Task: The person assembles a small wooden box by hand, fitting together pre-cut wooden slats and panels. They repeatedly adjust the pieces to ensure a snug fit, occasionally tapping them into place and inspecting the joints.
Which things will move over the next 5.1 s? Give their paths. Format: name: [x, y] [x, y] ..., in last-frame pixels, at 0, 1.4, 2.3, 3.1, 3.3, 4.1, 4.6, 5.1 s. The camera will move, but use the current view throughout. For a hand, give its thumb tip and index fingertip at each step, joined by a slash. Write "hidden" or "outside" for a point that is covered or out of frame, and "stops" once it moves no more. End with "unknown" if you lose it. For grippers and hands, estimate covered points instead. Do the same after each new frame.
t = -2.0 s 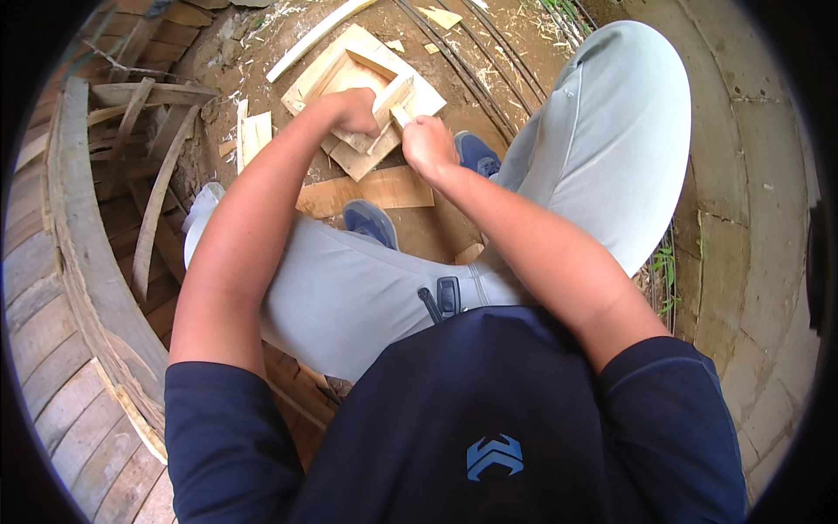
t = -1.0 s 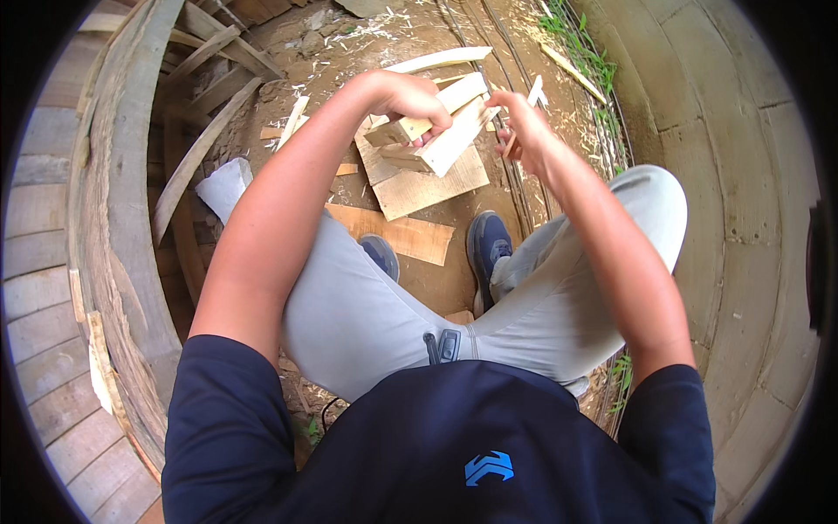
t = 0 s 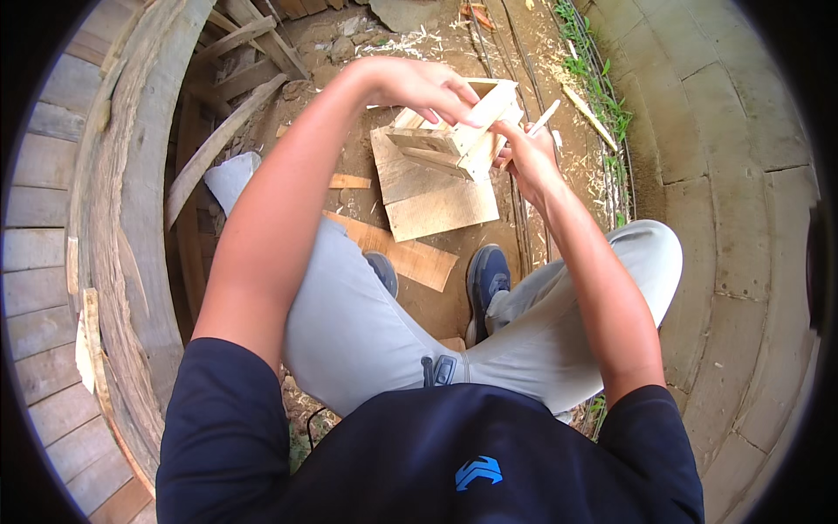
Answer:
shallow wooden box with bottom panel: [461, 141] [470, 115] [428, 150] [430, 155] [451, 151] [427, 160] [432, 167] [423, 159]
open square wooden frame: [452, 115] [470, 84] [424, 139] [425, 144] [449, 138] [426, 134] [432, 138] [420, 127]
short thin wooden slat: [538, 124] [559, 97] [452, 206] [421, 226] [428, 211] [455, 164] [468, 169] [447, 160]
left hand: [468, 126]/[471, 100] [432, 73]/[430, 82] [395, 137]/[387, 146] [392, 173]/[406, 171] [424, 167]/[433, 156] [444, 144]/[446, 140] [449, 152]/[450, 145] [442, 141]/[439, 129]
right hand: [495, 121]/[499, 124] [534, 94]/[524, 97] [456, 216]/[466, 221] [429, 238]/[443, 234] [433, 227]/[447, 224] [476, 183]/[477, 185] [486, 184]/[485, 183] [460, 174]/[462, 170]

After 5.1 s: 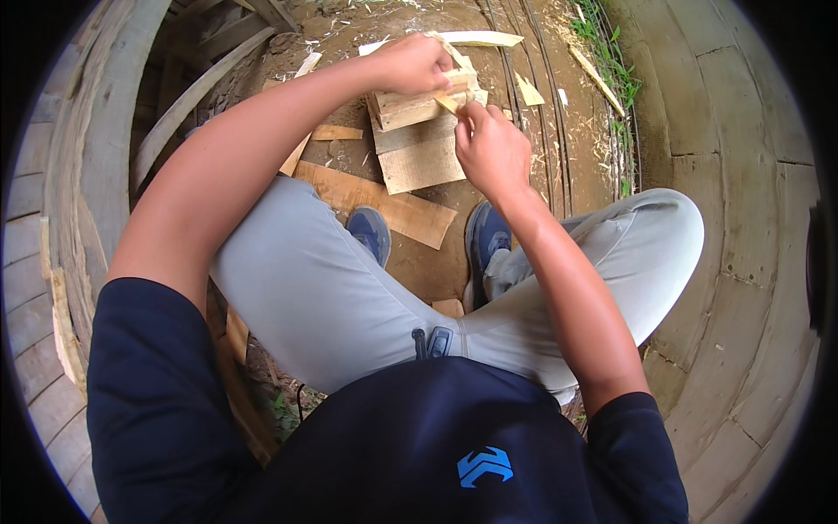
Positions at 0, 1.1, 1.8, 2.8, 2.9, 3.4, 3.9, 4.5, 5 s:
open square wooden frame: [419, 71] [421, 85] stops
short thin wooden slat: [449, 105] [448, 141] [451, 135] [442, 139] [438, 139] [437, 142] [439, 136] [436, 140] [417, 148]
left hand: [444, 86]/[440, 74] [453, 122]/[449, 106] [459, 123]/[450, 106] [453, 121]/[451, 106] [454, 120]/[450, 106] [453, 124]/[450, 108] [449, 119]/[449, 104] [445, 120]/[445, 110] [440, 128]/[446, 113]
right hand: [464, 121]/[466, 117] [453, 144]/[439, 168] [451, 137]/[452, 151] [440, 140]/[437, 156] [437, 140]/[434, 156] [430, 140]/[426, 158] [436, 140]/[441, 150] [429, 137]/[433, 147] [415, 150]/[420, 158]

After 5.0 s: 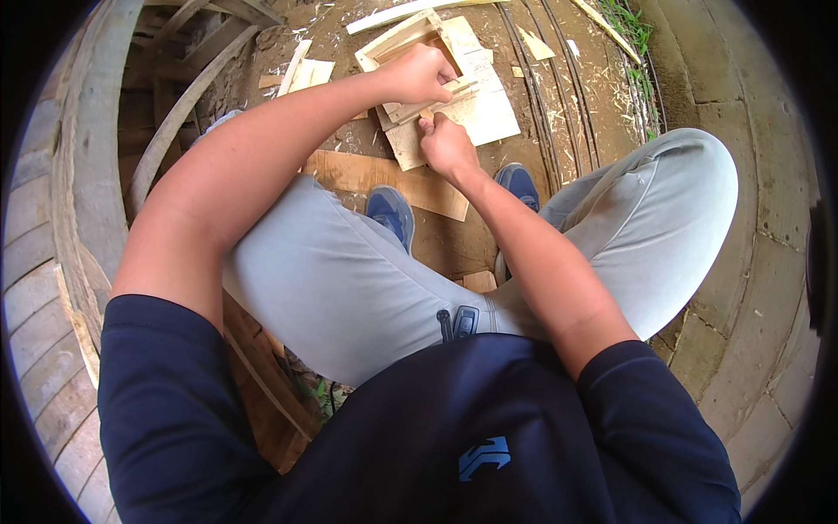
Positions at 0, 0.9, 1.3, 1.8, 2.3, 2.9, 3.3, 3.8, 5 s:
shallow wooden box with bottom panel: [419, 79] [417, 77] [420, 76] [419, 69] [474, 64] [480, 65] [475, 70] stops
open square wooden frame: [414, 56] [412, 57] [412, 59] [412, 59] [475, 51] [479, 48] [472, 54] [470, 56] [477, 47]
short thin wooden slat: [427, 118] [429, 111] [430, 113] [460, 127] [462, 119] [509, 98] [486, 106] [476, 112] [456, 109]
left hand: [446, 94]/[451, 78] [441, 88]/[445, 65] [418, 92]/[443, 75] [375, 102]/[391, 102] [491, 94]/[493, 83] [506, 84]/[502, 74] [495, 98]/[496, 89] [487, 98]/[496, 89] [500, 79]/[509, 68]
right hand: [425, 121]/[432, 128] [427, 116]/[432, 124] [425, 115]/[434, 129] [464, 122]/[456, 132] [461, 125]/[447, 141] [499, 102]/[483, 111] [481, 107]/[473, 119] [472, 113]/[474, 120] [456, 119]/[459, 127]

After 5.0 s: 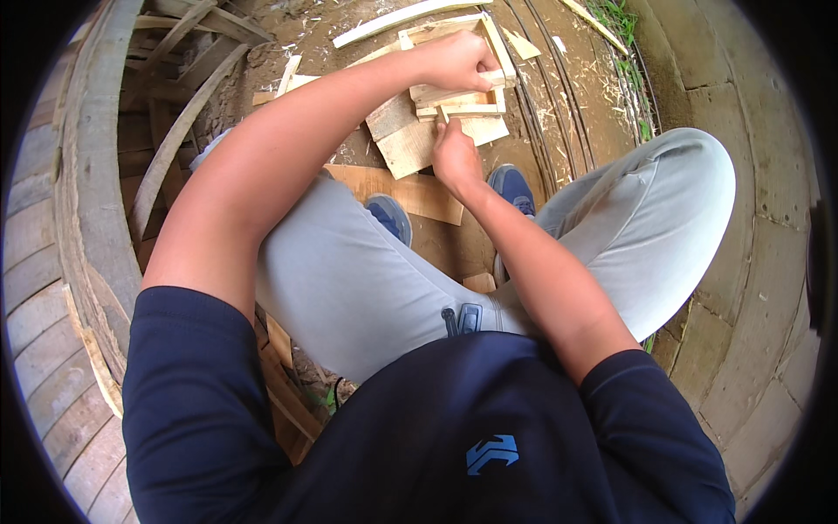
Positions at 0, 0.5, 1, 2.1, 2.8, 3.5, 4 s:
open square wooden frame: [457, 52] outside [320, 6] outside outside hidden [25, 273]
short thin wooden slat: [443, 115] [440, 106] [472, 59] [460, 89] [495, 69] [486, 65] [485, 63]
left hand: [482, 83]/[491, 71] outside outside outside outside unknown
right hand: [443, 125]/[447, 132] [467, 123]/[472, 119] [483, 83]/[480, 80] [469, 103]/[474, 100] [482, 88]/[510, 87] [495, 79]/[501, 82] [493, 79]/[497, 79]

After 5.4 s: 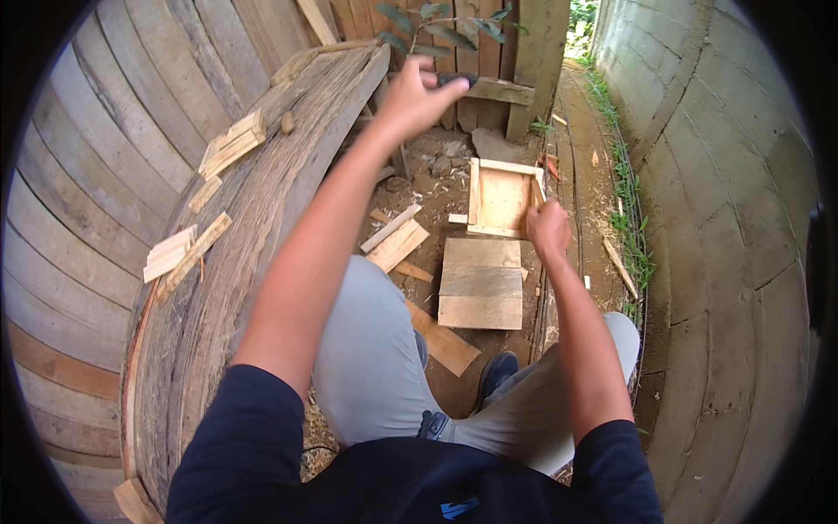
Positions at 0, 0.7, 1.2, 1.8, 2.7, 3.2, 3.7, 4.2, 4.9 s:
shallow wooden box with bottom panel: [504, 199] [484, 160] [469, 168] [471, 176] [485, 160] [476, 168] [460, 178] [455, 185] [438, 198]
short thin wooden slat: [538, 193] [533, 154] [526, 155] [534, 166] [540, 154] [531, 158] [522, 161] [516, 168] [489, 271]
left hand: [468, 88]/[422, 63] [469, 171]/[456, 143] [448, 156]/[442, 149] [445, 168]/[450, 170] [468, 170]/[461, 150] [467, 162]/[458, 156] [445, 141]/[442, 150] [444, 143]/[444, 160] [453, 185]/[440, 178]
right hand: [536, 210]/[541, 213] [515, 166]/[521, 165] [501, 168]/[513, 163] [509, 172]/[511, 167] [515, 169]/[521, 158] [506, 173]/[513, 162] [496, 182]/[502, 170] [500, 186]/[500, 185] [526, 232]/[525, 223]

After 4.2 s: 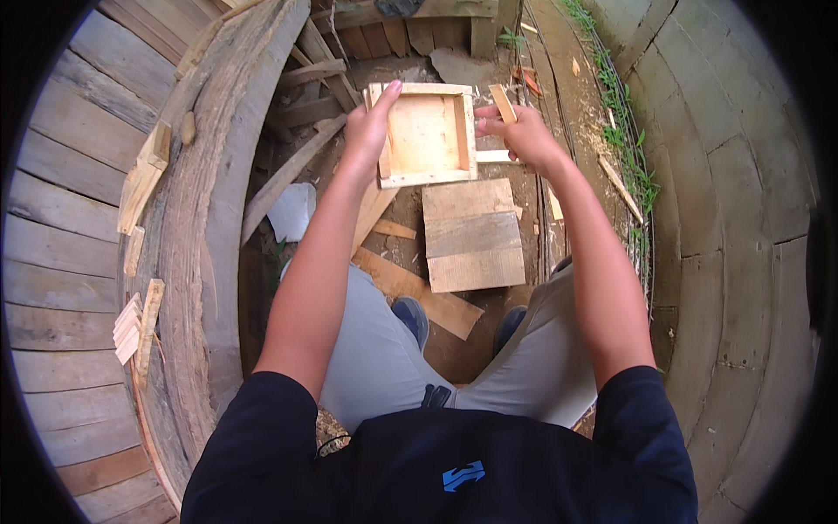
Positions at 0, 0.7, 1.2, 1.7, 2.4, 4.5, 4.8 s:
shallow wooden box with bottom panel: [423, 134] [406, 150] [436, 187] [467, 179] [476, 186] [494, 184] [483, 182]
short thin wooden slat: [503, 105] [480, 222] stops
long pale wooden batten: [492, 156] [492, 156] [478, 134] [494, 112] [600, 207] [588, 201] [632, 157]
left hand: [398, 84]/[404, 102] [421, 132]/[404, 124] [461, 190]/[439, 156] [490, 189]/[479, 154] [473, 190]/[476, 160] [490, 188]/[492, 164] [482, 188]/[483, 164]
right hand: [482, 126]/[481, 122] [516, 163]/[513, 153] [525, 166]/[517, 147] [531, 157]/[538, 154] [616, 274]/[624, 259] [595, 277]/[602, 280] [619, 242]/[630, 249]

